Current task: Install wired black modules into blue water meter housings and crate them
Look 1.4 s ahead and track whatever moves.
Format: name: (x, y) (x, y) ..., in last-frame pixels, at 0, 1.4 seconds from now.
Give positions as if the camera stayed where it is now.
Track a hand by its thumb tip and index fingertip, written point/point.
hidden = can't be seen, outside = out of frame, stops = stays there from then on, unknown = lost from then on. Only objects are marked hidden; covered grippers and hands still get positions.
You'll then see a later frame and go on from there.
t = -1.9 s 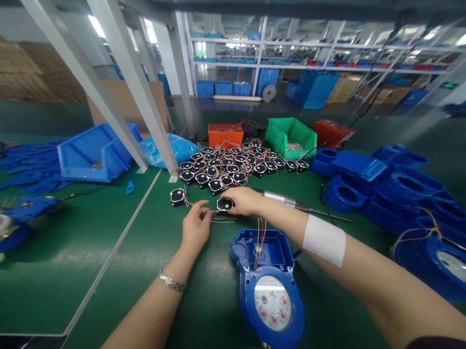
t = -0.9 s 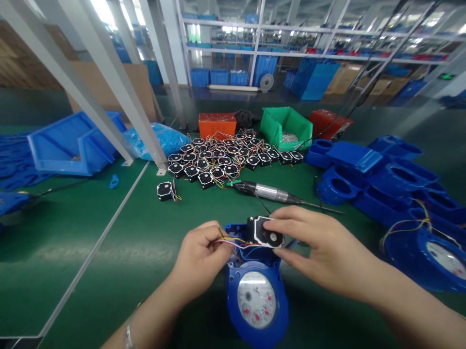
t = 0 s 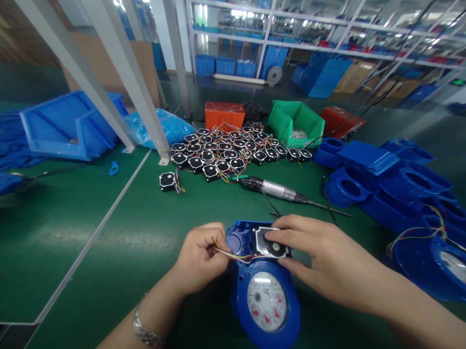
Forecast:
black wired module: (271, 242) (264, 249)
left hand: (226, 250)/(222, 260) (274, 250)/(271, 241)
right hand: (281, 252)/(264, 238) (268, 209)/(264, 192)

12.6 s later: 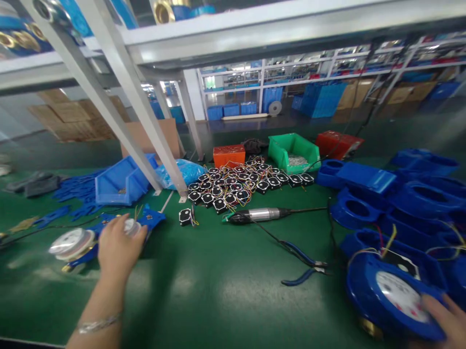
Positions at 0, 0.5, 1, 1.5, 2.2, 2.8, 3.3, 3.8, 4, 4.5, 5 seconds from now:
water meter body with white dial: (135, 228) (156, 246) (183, 267) (216, 295) (214, 300) (212, 303) (208, 300) (208, 301) (206, 309) (205, 311) (202, 312)
blue plastic meter housing: (366, 178) (366, 178) (358, 179) (326, 227) (289, 262) (267, 264) (239, 254) (246, 258) (243, 267) (241, 268) (235, 268)

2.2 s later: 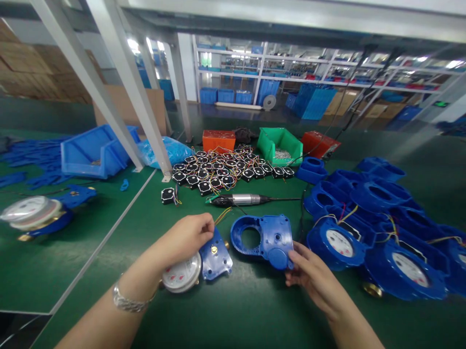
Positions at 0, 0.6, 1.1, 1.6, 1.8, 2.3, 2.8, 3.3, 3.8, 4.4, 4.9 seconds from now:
water meter body with white dial: (193, 267) (191, 268) (187, 265) (187, 266) (185, 273) (184, 275) (181, 275) (180, 266) (184, 260) (182, 264) (202, 277)
blue plastic meter housing: (264, 239) (244, 238) (220, 229) (226, 233) (223, 241) (220, 242) (215, 242) (205, 243) (207, 252) (201, 260) (211, 265)
left hand: (210, 233)/(210, 235) (208, 236)/(211, 241) (206, 231)/(206, 232) (207, 235)/(211, 235) (209, 235)/(211, 234) (210, 233)/(209, 237) (209, 229)/(209, 232) (166, 211)/(176, 207) (178, 245)/(184, 223) (168, 257)/(172, 242) (203, 248)/(194, 218)
right hand: (287, 251)/(284, 241) (259, 256)/(274, 227) (247, 238)/(249, 220) (252, 225)/(256, 210) (251, 227)/(253, 212) (246, 227)/(249, 213) (241, 229)/(244, 213) (227, 226)/(229, 211) (214, 217)/(213, 226) (219, 212)/(218, 218) (242, 222)/(233, 229)

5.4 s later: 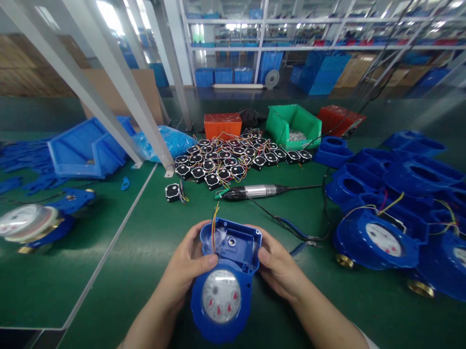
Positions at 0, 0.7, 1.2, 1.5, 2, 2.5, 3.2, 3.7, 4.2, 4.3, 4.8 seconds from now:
water meter body with white dial: (222, 292) (222, 293) (223, 293) (224, 293) (224, 293) (223, 293) (237, 298) (235, 296) (235, 295) (235, 296) (231, 293)
blue-handled cutting pliers: (299, 238) (299, 238) (299, 238) (299, 238) (299, 238) (299, 238) (297, 249) (286, 300) (303, 230) (300, 226) (235, 228)
left hand: (220, 255)/(215, 224) (217, 252)/(207, 224) (221, 253)/(207, 223) (221, 252)/(209, 223) (223, 258)/(213, 219) (219, 256)/(210, 219) (225, 242)/(224, 227) (215, 241)/(220, 222) (214, 239)/(220, 223) stops
right hand: (259, 250)/(245, 228) (253, 235)/(240, 227) (252, 246)/(242, 227) (251, 249)/(241, 228) (253, 247)/(242, 227) (250, 249)/(241, 227) (298, 266)/(290, 266) (293, 322)/(268, 256) (298, 237)/(294, 202) (314, 228)/(303, 187) (239, 236)/(239, 201)

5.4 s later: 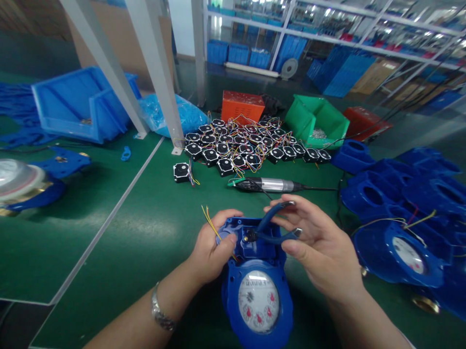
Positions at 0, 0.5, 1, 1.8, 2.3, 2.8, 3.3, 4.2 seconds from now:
black wired module: (182, 172) (182, 172) (182, 172) (212, 158) (282, 192) (272, 239) (267, 244) (256, 244)
blue-handled cutting pliers: (271, 227) (327, 221) (311, 241) (299, 256) stops
left hand: (235, 232)/(242, 216) (237, 233)/(242, 217) (181, 182)/(173, 177) (210, 172)/(195, 143) (247, 212)/(263, 148) (214, 254)/(225, 252) (227, 245)/(222, 235) (269, 246)/(261, 233)
right hand: (283, 238)/(284, 197) (358, 236)/(353, 183) (280, 239)/(281, 218) (276, 193)/(274, 172) (281, 214)/(295, 190) (271, 252)/(265, 232) (267, 252)/(255, 239) (268, 193)/(260, 178)

